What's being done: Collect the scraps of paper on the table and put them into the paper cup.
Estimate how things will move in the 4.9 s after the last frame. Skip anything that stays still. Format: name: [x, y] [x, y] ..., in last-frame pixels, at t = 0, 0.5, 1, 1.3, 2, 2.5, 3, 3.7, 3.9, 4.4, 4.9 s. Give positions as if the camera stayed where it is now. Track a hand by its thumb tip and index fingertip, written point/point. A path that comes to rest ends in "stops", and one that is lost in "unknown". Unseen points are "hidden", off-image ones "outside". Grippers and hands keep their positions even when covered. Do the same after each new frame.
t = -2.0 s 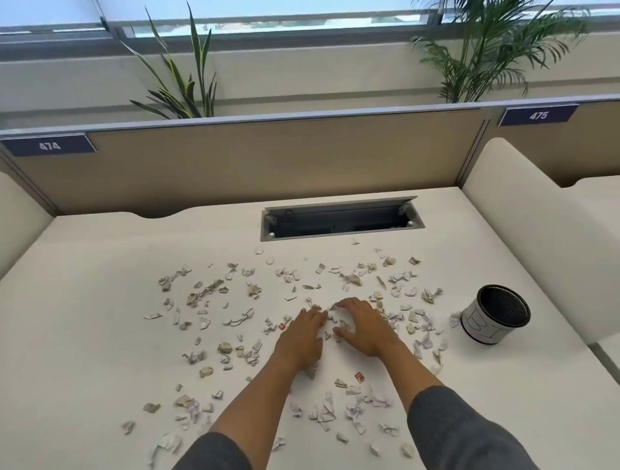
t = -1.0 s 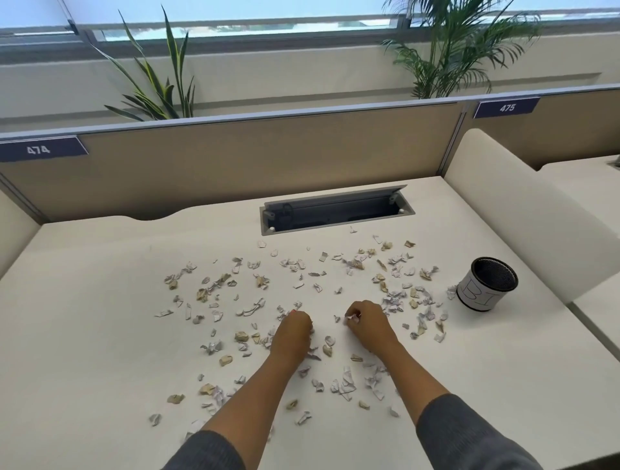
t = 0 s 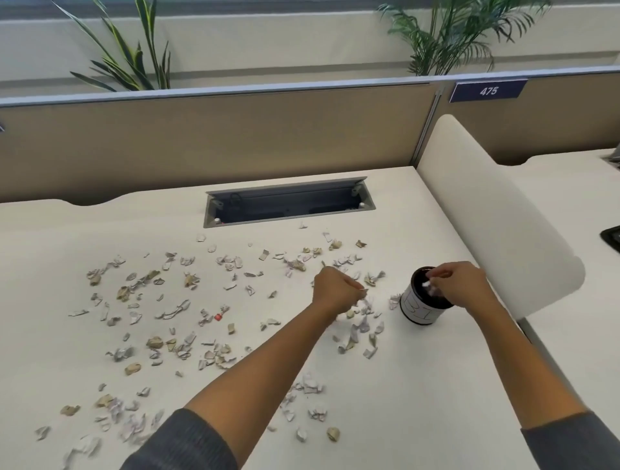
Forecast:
small bunch of paper scraps: [364, 290] [438, 275] hidden hidden hidden hidden hidden hidden hidden hidden hidden
bunch of crumpled white paper scraps: [338, 307] [338, 307] [338, 307] [357, 318] [342, 326] [321, 324] [313, 325] [343, 307] [355, 302] [428, 285] [426, 294]
bunch of white paper scraps: [360, 333] [360, 333] [360, 333] [360, 332] [359, 328] [359, 326] [352, 334] [430, 281] [428, 288] hidden hidden
left hand: [363, 295]/[361, 292] [432, 277]/[434, 278] [377, 272]/[378, 263] [373, 334]/[363, 294] [331, 350]/[336, 326] [314, 318]/[319, 315] [316, 320]/[315, 318] [345, 310]/[345, 303] [356, 306]/[357, 298] [431, 286]/[426, 278] [430, 278]/[430, 274]
right hand: [433, 281]/[426, 277] [452, 260]/[446, 256] [410, 262]/[403, 253] [371, 315]/[380, 278] [369, 326]/[373, 298] [360, 319]/[357, 296] [358, 334]/[349, 337] [428, 272]/[426, 269] [432, 278]/[426, 273] [451, 271]/[445, 261] [463, 272]/[457, 261]

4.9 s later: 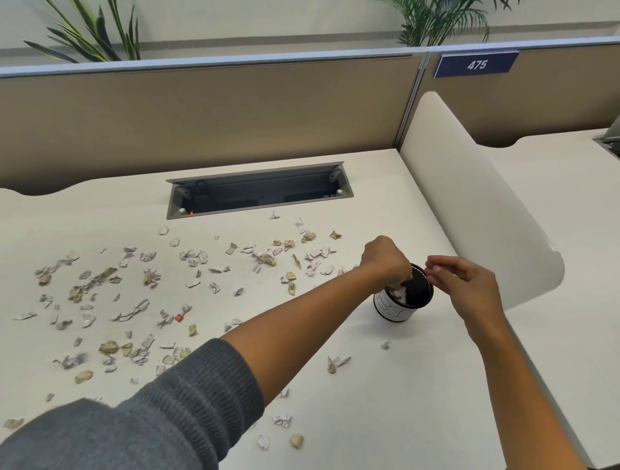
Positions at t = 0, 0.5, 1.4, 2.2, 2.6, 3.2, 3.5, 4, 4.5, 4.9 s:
tan and white paper scraps: [336, 364] [336, 364] [332, 368] [265, 322] [243, 314] [262, 313] [263, 312] [272, 307] [319, 285] [398, 277]
pinch of paper scraps: hidden hidden hidden [286, 343] [283, 339] [276, 353] [279, 354] [304, 324] [402, 265] hidden
left hand: [401, 277]/[402, 271] [358, 284]/[364, 281] [308, 362]/[320, 366] [259, 327]/[265, 321] [242, 320]/[246, 316] [259, 319]/[264, 315] [262, 319]/[266, 313] [275, 312]/[277, 308] [319, 286]/[320, 281] [393, 278]/[396, 273]
right hand: [436, 270]/[430, 259] [391, 301]/[389, 298] [359, 351]/[349, 349] [323, 323]/[326, 303] [280, 345]/[286, 324] [283, 353]/[276, 349] [286, 351]/[278, 349] [309, 321]/[306, 321] [403, 267]/[400, 262] [423, 282]/[413, 270]

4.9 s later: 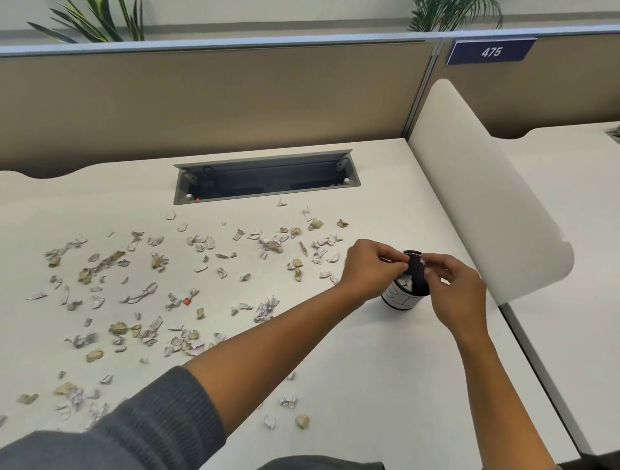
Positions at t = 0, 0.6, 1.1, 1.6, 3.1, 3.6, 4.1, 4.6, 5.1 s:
pinch of white paper scraps: hidden hidden [331, 257] [325, 265] [416, 271] [414, 273] hidden hidden hidden
left hand: [401, 265]/[405, 260] [355, 268]/[364, 263] [316, 287]/[308, 254] [295, 286]/[307, 272] [312, 287]/[318, 282] [369, 271]/[372, 264] [392, 270]/[411, 256] [289, 279]/[308, 279] [273, 329]/[272, 301]
right hand: [431, 270]/[422, 257] [434, 267]/[421, 259] [339, 279]/[343, 255] [326, 280]/[329, 255] [411, 271]/[407, 267] [417, 272]/[412, 259] [439, 264]/[434, 257] [335, 290]/[326, 283] [282, 318]/[294, 283]

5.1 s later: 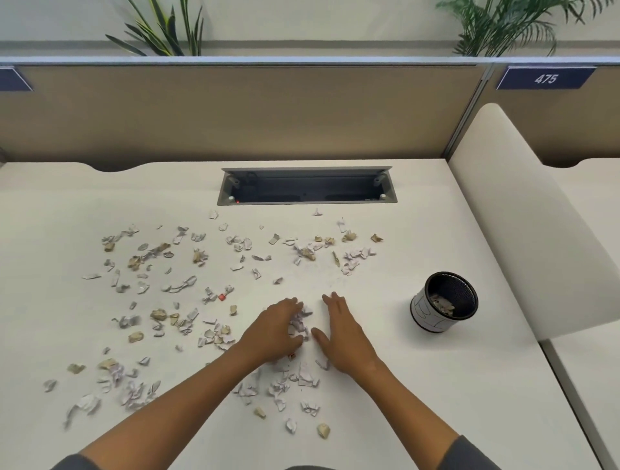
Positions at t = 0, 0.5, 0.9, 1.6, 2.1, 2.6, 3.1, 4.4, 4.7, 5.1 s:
clump of white paper scraps: [299, 322] [290, 321] [283, 325] [288, 329] [328, 321] [413, 283] [453, 286] hidden hidden hidden
clump of tan and white paper scraps: [306, 254] [306, 254] [306, 254] [306, 254] [306, 254] [306, 254] [306, 254] [312, 252] [309, 267] [305, 274]
bunch of pale paper scraps: [354, 259] [354, 259] [354, 259] [354, 259] [354, 259] [354, 259] [354, 259] [354, 259] [351, 261] [342, 268]
left hand: [301, 334]/[302, 307] [283, 324]/[290, 318] [274, 323]/[280, 329] [285, 326]/[291, 326] [326, 317]/[333, 316] [411, 281]/[418, 278] [449, 278]/[454, 272] [315, 267]/[315, 250] [300, 279]/[310, 275] [297, 287]/[309, 288]
right hand: [312, 325]/[325, 292] [291, 340]/[293, 298] [305, 339]/[295, 334] [327, 342]/[320, 347] [421, 289]/[419, 289] [445, 298]/[438, 287] [479, 306]/[467, 289] [352, 281]/[360, 255] [337, 275]/[353, 244] [348, 276]/[342, 268]

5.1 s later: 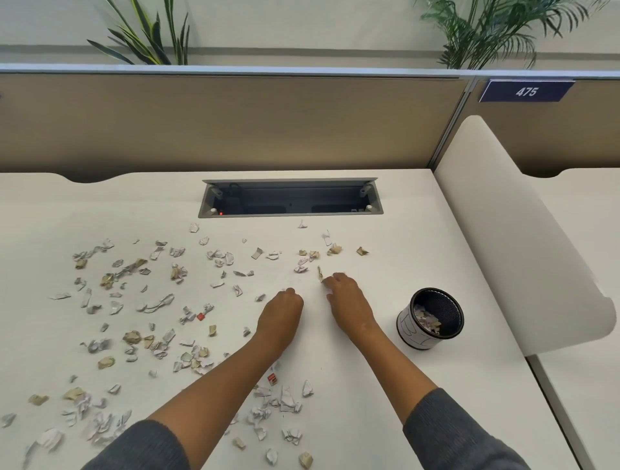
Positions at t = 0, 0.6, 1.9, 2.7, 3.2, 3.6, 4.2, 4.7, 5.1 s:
clump of tan and white paper scraps: [289, 291] [295, 310] [431, 310] hidden hidden hidden hidden hidden hidden
bunch of pale paper scraps: [327, 284] [350, 312] [440, 309] hidden hidden hidden hidden hidden hidden
handful of crumpled paper scraps: [284, 400] [284, 400] [284, 400] [284, 400] [284, 400] [270, 409] [264, 400] [280, 404] [297, 390]
left hand: [280, 305]/[293, 306] [284, 315]/[292, 316] [428, 304]/[432, 297] [370, 311]/[388, 307] [281, 366]/[293, 358] [263, 449]/[279, 401] [245, 406]/[254, 404] [239, 395]/[247, 399] [259, 389]/[267, 390]
right hand: [333, 292]/[327, 284] [344, 316]/[340, 314] [454, 308]/[440, 298] [454, 307]/[449, 296] [365, 351]/[362, 332] [278, 440]/[297, 379] [246, 435]/[261, 385] [273, 408]/[270, 406] [295, 390]/[296, 395]

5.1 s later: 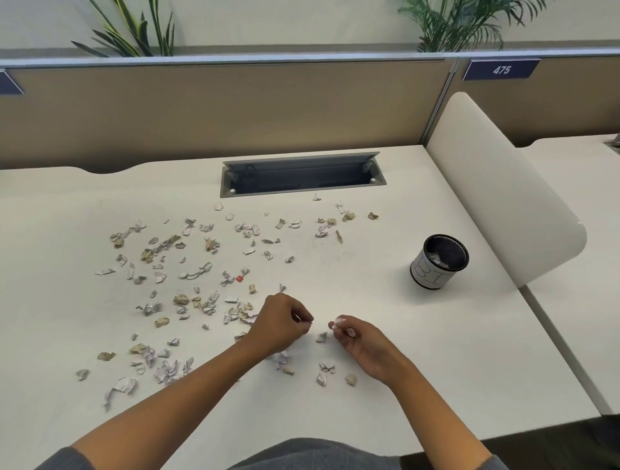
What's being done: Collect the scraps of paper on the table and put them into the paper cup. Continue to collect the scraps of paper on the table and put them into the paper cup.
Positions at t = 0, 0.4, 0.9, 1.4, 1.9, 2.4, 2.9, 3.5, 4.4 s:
handful of crumpled paper scraps: [336, 326] [351, 332] [362, 320] [417, 283] [460, 247] [438, 258] [438, 258] [438, 258] hidden
tiny paper scrap: hidden hidden hidden hidden [428, 289] [428, 289] [428, 289] [400, 286] [425, 267]
left hand: [307, 323]/[314, 323] [352, 324]/[358, 321] [328, 291]/[340, 285] [325, 302]/[321, 277] [324, 305]/[322, 279] [323, 304]/[323, 279] [322, 303]/[324, 279] [320, 305]/[323, 280] [322, 310]/[326, 291]
right hand: [337, 322]/[340, 324] [344, 318]/[333, 313] [359, 307]/[355, 306] [416, 268]/[416, 264] [468, 227]/[458, 228] [472, 251]/[466, 241] [418, 303]/[420, 299] [403, 300]/[398, 301] [423, 286]/[420, 276]

